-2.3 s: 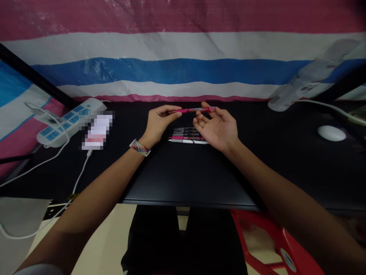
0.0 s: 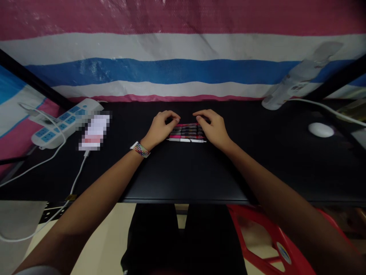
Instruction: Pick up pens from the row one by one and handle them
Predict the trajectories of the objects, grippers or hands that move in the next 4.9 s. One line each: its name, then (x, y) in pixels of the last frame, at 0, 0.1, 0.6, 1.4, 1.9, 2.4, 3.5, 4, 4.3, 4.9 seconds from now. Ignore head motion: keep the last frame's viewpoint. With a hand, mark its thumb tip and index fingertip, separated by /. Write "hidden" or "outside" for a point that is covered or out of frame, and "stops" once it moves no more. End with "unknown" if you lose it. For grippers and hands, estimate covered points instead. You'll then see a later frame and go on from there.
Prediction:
white pen with grey grip: (186, 140) (186, 140) (186, 140) (183, 142) (184, 145) (191, 124) (187, 112) (189, 110) stops
left hand: (178, 120)/(181, 120) (179, 118)/(182, 120) (181, 114)/(183, 120) (174, 106)/(177, 115) (176, 108)/(180, 117) (192, 121)/(187, 125) (181, 108)/(176, 111) (178, 105)/(174, 109) (179, 106)/(174, 110) (174, 105)/(170, 113)
right hand: (195, 117)/(192, 118) (196, 114)/(192, 116) (195, 116)/(190, 121) (181, 141)/(180, 145) (181, 145)/(182, 147) (189, 126)/(188, 127) (196, 113)/(196, 111) (199, 110)/(200, 109) (201, 108)/(200, 108) (203, 107)/(204, 107)

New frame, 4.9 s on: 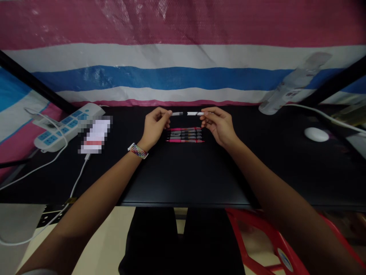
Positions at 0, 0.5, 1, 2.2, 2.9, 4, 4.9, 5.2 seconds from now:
left hand: (173, 110)/(170, 117) (168, 111)/(167, 111) (167, 104)/(166, 117) (175, 114)/(171, 109) (176, 117)/(176, 112) (179, 118)/(178, 117) (177, 118)/(176, 114) (176, 117)/(176, 115)
right hand: (202, 112)/(202, 112) (207, 113)/(206, 111) (210, 112)/(210, 109) (201, 116)/(200, 114) (200, 117)/(199, 115) (202, 117)/(200, 114) (208, 111)/(203, 108) (210, 110)/(203, 107)

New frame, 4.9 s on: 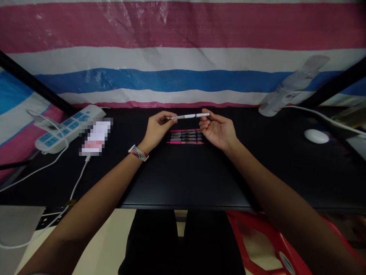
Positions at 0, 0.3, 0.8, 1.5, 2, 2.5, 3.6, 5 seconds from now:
white pen with grey grip: (190, 116) (191, 115) (190, 116) (190, 115) (190, 115) (190, 116) (186, 119) (186, 128)
left hand: (177, 120)/(176, 116) (176, 119)/(176, 117) (176, 118)/(175, 115) (175, 118)/(175, 115) (176, 118)/(176, 116) (176, 118)/(176, 116) (174, 121)/(175, 117) (173, 125)/(177, 126)
right hand: (208, 113)/(203, 110) (210, 112)/(203, 109) (207, 113)/(202, 106) (207, 114)/(202, 106) (210, 113)/(202, 105) (207, 113)/(202, 107) (200, 119)/(196, 117) (186, 145)/(188, 147)

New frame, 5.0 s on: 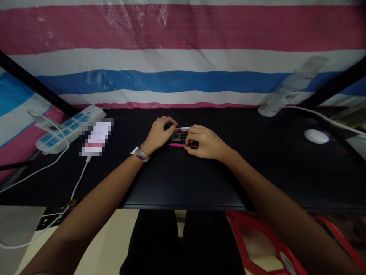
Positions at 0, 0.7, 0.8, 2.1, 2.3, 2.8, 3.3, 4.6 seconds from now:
pink pen with clear barrel: (186, 145) (188, 125) (188, 122) (188, 120) (188, 119) (188, 119) (189, 119) (190, 116)
left hand: (173, 126)/(177, 127) (181, 124)/(180, 123) (180, 123)/(179, 123) (178, 118)/(176, 121) (180, 120)/(177, 118) (179, 120)/(177, 117) (176, 121)/(176, 120) (171, 115)/(173, 116)
right hand: (186, 145)/(188, 148) (193, 125)/(193, 123) (194, 123)/(194, 121) (196, 120)/(194, 116) (197, 121)/(197, 115) (199, 121)/(200, 116) (201, 119)/(202, 116) (209, 118)/(208, 112)

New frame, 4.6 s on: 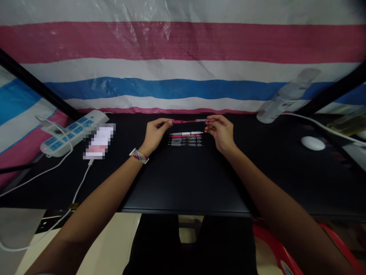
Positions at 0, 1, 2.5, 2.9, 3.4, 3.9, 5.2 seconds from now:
left hand: (172, 120)/(174, 121) (176, 122)/(173, 131) (178, 124)/(178, 116) (180, 126)/(180, 121) (182, 128)/(182, 127) (182, 128)/(182, 126) (180, 125)/(179, 121)
right hand: (209, 124)/(208, 118) (199, 126)/(198, 123) (198, 125)/(198, 122) (198, 124)/(198, 122) (199, 125)/(198, 123) (198, 127)/(197, 124) (210, 119)/(199, 118)

